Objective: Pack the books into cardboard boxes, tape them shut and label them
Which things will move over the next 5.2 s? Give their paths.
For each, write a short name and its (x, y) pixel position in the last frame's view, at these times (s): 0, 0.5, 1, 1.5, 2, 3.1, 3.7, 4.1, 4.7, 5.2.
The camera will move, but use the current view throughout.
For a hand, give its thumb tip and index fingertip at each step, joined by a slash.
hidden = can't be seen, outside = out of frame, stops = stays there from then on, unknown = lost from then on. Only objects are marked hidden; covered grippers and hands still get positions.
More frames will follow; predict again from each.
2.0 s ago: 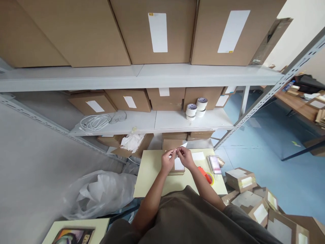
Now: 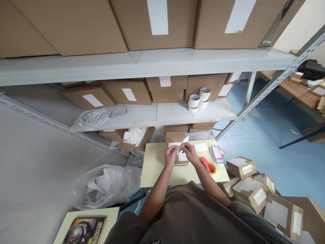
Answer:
taped cardboard box: (176, 147) (176, 147) (176, 147) (176, 147) (176, 147) (176, 147) (164, 145) (171, 144) (231, 176) outside
white adhesive label: (182, 144) (132, 147) (126, 146) (161, 145) (172, 150) (174, 148) (154, 149) hidden hidden hidden
label backing paper: (184, 141) (155, 143) hidden hidden hidden hidden hidden hidden hidden hidden
left hand: (177, 146)/(178, 146) (128, 149)/(131, 148) (122, 153)/(126, 152) (163, 157)/(162, 155) (170, 154)/(167, 154) (177, 154)/(177, 148) (153, 153)/(152, 149) (160, 158)/(162, 151) (219, 192)/(221, 179) outside
right hand: (181, 146)/(182, 148) (156, 141)/(159, 141) unknown

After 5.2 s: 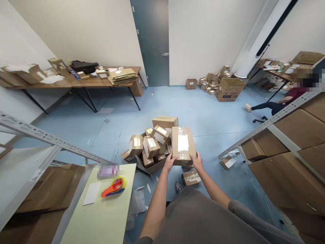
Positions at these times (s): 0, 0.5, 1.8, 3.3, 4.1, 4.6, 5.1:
taped cardboard box: (183, 145) (185, 154) (185, 154) (185, 154) (185, 154) hidden hidden
orange and blue tape dispenser: (114, 188) (114, 188) (114, 188) (116, 194) outside outside outside
left hand: (176, 154)/(173, 149) (169, 150)/(165, 147) outside outside/(95, 239) outside outside outside
right hand: (191, 154)/(194, 150) (191, 141)/(191, 137) (100, 205)/(95, 198) (114, 201)/(113, 198) outside outside outside

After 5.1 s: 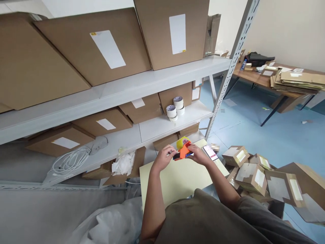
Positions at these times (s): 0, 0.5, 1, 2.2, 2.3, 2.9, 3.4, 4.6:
orange and blue tape dispenser: (183, 149) (192, 144) (196, 142) (189, 141) (187, 141) (178, 133) (161, 127) (161, 128)
left hand: (177, 151)/(177, 154) (186, 148)/(188, 148) (191, 144)/(191, 146) (177, 140)/(179, 141) (173, 141)/(176, 142) (160, 150)/(148, 145) (148, 163)/(143, 157) (136, 235)/(131, 225)
right hand: (184, 156)/(185, 154) (192, 152)/(193, 149) (196, 150)/(196, 147) (191, 149)/(189, 143) (190, 149)/(188, 143) (178, 140)/(178, 135) (163, 131)/(161, 127) (149, 198)/(145, 196)

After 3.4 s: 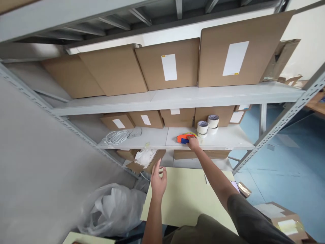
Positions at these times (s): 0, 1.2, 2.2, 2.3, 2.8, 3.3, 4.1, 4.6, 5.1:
small pink book: hidden outside outside outside outside (117, 216) (184, 181) (178, 176) (174, 172)
left hand: (164, 168)/(162, 159) (131, 227)/(130, 214) outside outside outside (122, 222)/(126, 212) (187, 183)/(186, 175) (176, 174)/(174, 167) (173, 174)/(175, 166)
right hand: (187, 143)/(186, 138) (152, 200)/(150, 195) outside outside outside (135, 212)/(137, 203) (185, 188)/(185, 177) (184, 177)/(184, 172) (182, 175)/(184, 167)

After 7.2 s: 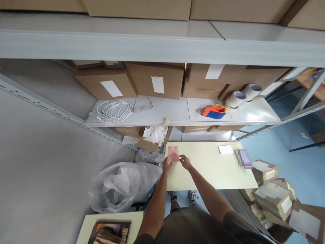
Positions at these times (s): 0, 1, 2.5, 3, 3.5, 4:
orange and blue tape dispenser: (214, 112) (212, 111) (239, 175) (232, 167) stops
left hand: (174, 159)/(172, 155) (207, 150)/(204, 147) (204, 162)/(202, 156) (207, 180)/(201, 174) (208, 188)/(204, 180) outside
right hand: (180, 159)/(179, 157) (217, 119)/(216, 109) (242, 182)/(240, 180) (235, 172)/(231, 168) (219, 174)/(216, 166) outside/(158, 240)

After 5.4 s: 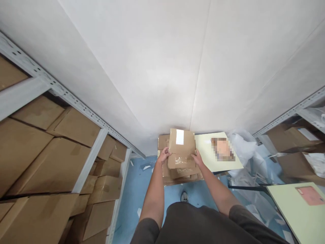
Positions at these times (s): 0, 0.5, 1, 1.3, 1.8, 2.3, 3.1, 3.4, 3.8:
foldable cardboard box with white sticker: (182, 148) (211, 148) (318, 186) outside outside outside outside outside outside
left hand: (172, 153)/(170, 149) (190, 149)/(187, 141) (261, 167)/(254, 156) outside outside outside outside outside outside
right hand: (191, 154)/(193, 147) (217, 156)/(217, 151) (300, 198)/(298, 191) outside outside (319, 232)/outside outside outside outside

